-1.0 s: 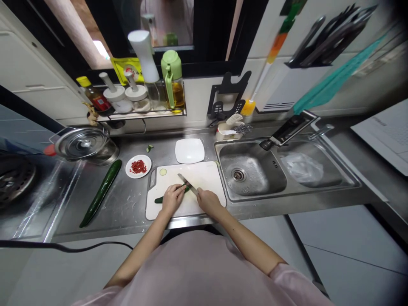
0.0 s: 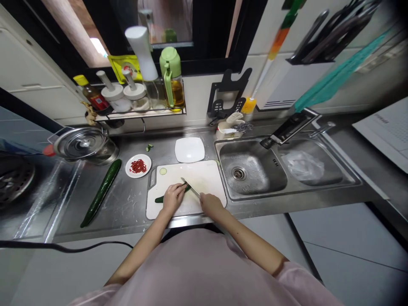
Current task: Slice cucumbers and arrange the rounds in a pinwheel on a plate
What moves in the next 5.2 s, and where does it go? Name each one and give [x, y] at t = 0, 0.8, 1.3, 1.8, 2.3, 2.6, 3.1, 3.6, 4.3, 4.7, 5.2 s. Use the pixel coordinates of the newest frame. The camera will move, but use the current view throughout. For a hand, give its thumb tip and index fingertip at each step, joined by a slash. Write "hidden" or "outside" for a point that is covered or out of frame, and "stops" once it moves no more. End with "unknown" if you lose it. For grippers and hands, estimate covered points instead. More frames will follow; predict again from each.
kitchen knife: [195, 192] [194, 192] [194, 192] [192, 191] [197, 184] [200, 184] [202, 186] [206, 182] [204, 179] [203, 179] [197, 182]
cucumber slice: hidden hidden hidden hidden hidden [189, 176] [189, 179] [176, 174] [167, 170] stops
left hand: [184, 189]/[187, 185] [183, 189]/[187, 185] [183, 189]/[186, 185] [183, 189]/[187, 185] [183, 187]/[184, 182] [174, 177]/[174, 171] [186, 177]/[187, 174] [174, 173]/[173, 173] [165, 170]/[165, 169] [164, 170]/[163, 168] [183, 187]/[185, 184]
right hand: [202, 199]/[201, 199] [203, 200]/[200, 199] [202, 199]/[200, 199] [200, 198]/[198, 198] [202, 190]/[203, 190] [206, 192]/[206, 181] [206, 195]/[206, 183] [213, 192]/[212, 182] [210, 186]/[210, 181] [207, 184]/[208, 181] [202, 189]/[203, 192]

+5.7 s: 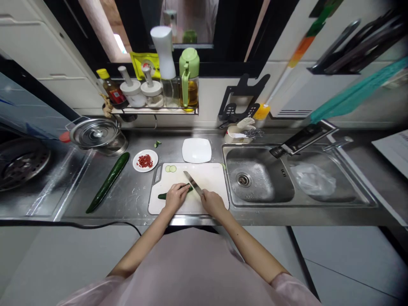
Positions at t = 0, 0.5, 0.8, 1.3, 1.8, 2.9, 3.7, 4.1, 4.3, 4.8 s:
kitchen knife: [197, 188] [196, 189] [196, 189] [198, 194] [197, 193] [197, 193] [200, 185] [206, 182] [207, 186] [213, 184]
cucumber slice: hidden hidden hidden hidden hidden hidden hidden [196, 172] [196, 175] [184, 172]
left hand: [188, 190]/[191, 186] [187, 190]/[191, 186] [187, 190]/[191, 186] [187, 190]/[191, 186] [187, 190]/[191, 186] [187, 190]/[190, 186] [187, 187]/[188, 184] [187, 174]/[188, 168] [194, 172]/[196, 169] [181, 171]/[182, 170]
right hand: [204, 194]/[203, 196] [203, 197]/[202, 198] [202, 196]/[202, 197] [205, 201]/[204, 203] [204, 200]/[203, 202] [204, 201]/[202, 201] [206, 194]/[206, 192] [211, 193]/[211, 180] [211, 195]/[210, 183] [220, 197]/[221, 187]

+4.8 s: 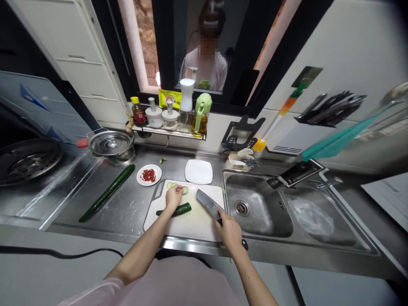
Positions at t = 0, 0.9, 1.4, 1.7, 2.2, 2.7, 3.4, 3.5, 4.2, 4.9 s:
kitchen knife: [212, 207] [211, 205] [209, 206] [203, 206] [201, 210] [196, 213] [195, 214] stops
cucumber slice: [184, 190] [176, 186] stops
left hand: [182, 190]/[183, 189] [173, 185]/[174, 184] [181, 195]/[182, 194] [185, 203]/[187, 201] [187, 210]/[189, 207] stops
right hand: [218, 221]/[219, 211] [217, 217]/[217, 208] [213, 214]/[213, 215] [207, 215]/[207, 215] [205, 218]/[205, 219] [202, 222]/[201, 223] [201, 223]/[200, 224] [201, 223]/[199, 224] [200, 225]/[199, 224] [200, 226]/[198, 226]

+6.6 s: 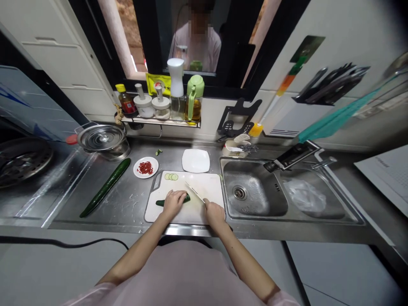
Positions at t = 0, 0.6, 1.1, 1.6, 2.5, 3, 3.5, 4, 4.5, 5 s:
kitchen knife: [198, 196] [206, 199] [211, 201] [212, 200] [209, 198] [209, 198] [209, 198] [210, 193] [199, 199] [195, 202]
cucumber slice: hidden [194, 192] [183, 182] [178, 179] stops
left hand: [185, 194]/[187, 193] [193, 190]/[194, 188] [181, 183]/[182, 181] [175, 177]/[176, 175] [176, 178]/[176, 176] [177, 177]/[175, 172] [175, 174]/[174, 173] [183, 192]/[184, 190] [185, 196]/[187, 194] [185, 200]/[187, 196]
right hand: [206, 204]/[204, 202] [212, 204]/[209, 192] [220, 208]/[218, 198] [221, 209]/[219, 199] [218, 206]/[216, 197] [218, 206]/[215, 197] [217, 204]/[216, 197] [212, 199]/[211, 203] [202, 205]/[202, 207] [200, 208]/[199, 210]

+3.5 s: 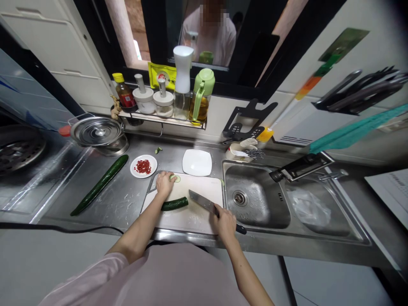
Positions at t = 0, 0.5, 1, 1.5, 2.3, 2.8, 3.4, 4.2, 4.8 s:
kitchen knife: [208, 205] [210, 200] [197, 206] [193, 209] [193, 211] [192, 211] [192, 211] [190, 209] [197, 205]
left hand: [174, 176]/[173, 174] [181, 197]/[183, 195] [182, 202]/[185, 199] [183, 205]/[185, 201] [183, 205]/[186, 202] [183, 205]/[185, 201] [183, 205]/[186, 201] [183, 205]/[186, 201] [182, 202]/[184, 198]
right hand: [216, 213]/[215, 205] [211, 207]/[210, 210] [201, 214]/[200, 215] [198, 217]/[197, 218] [197, 220]/[196, 220] [197, 220]/[196, 220] [197, 220]/[195, 220] [194, 218]/[193, 218] [202, 216]/[202, 209]

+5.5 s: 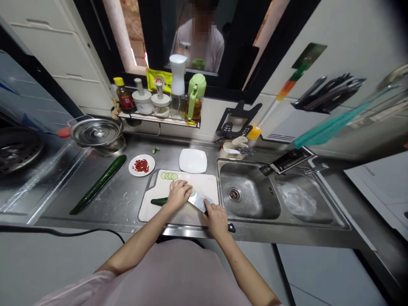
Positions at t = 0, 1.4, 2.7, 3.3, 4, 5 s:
kitchen knife: [200, 203] [206, 201] [200, 199] [190, 202] [186, 203] [186, 201]
cucumber slice: [192, 193] [176, 176] stops
left hand: [191, 190]/[193, 188] [173, 175]/[173, 174] [178, 206]/[178, 199] [177, 199]/[180, 193] stops
right hand: [203, 212]/[205, 200] [210, 209]/[211, 202] [205, 210]/[204, 211] [195, 210]/[195, 210] [193, 213]/[190, 212] [192, 213]/[189, 212]

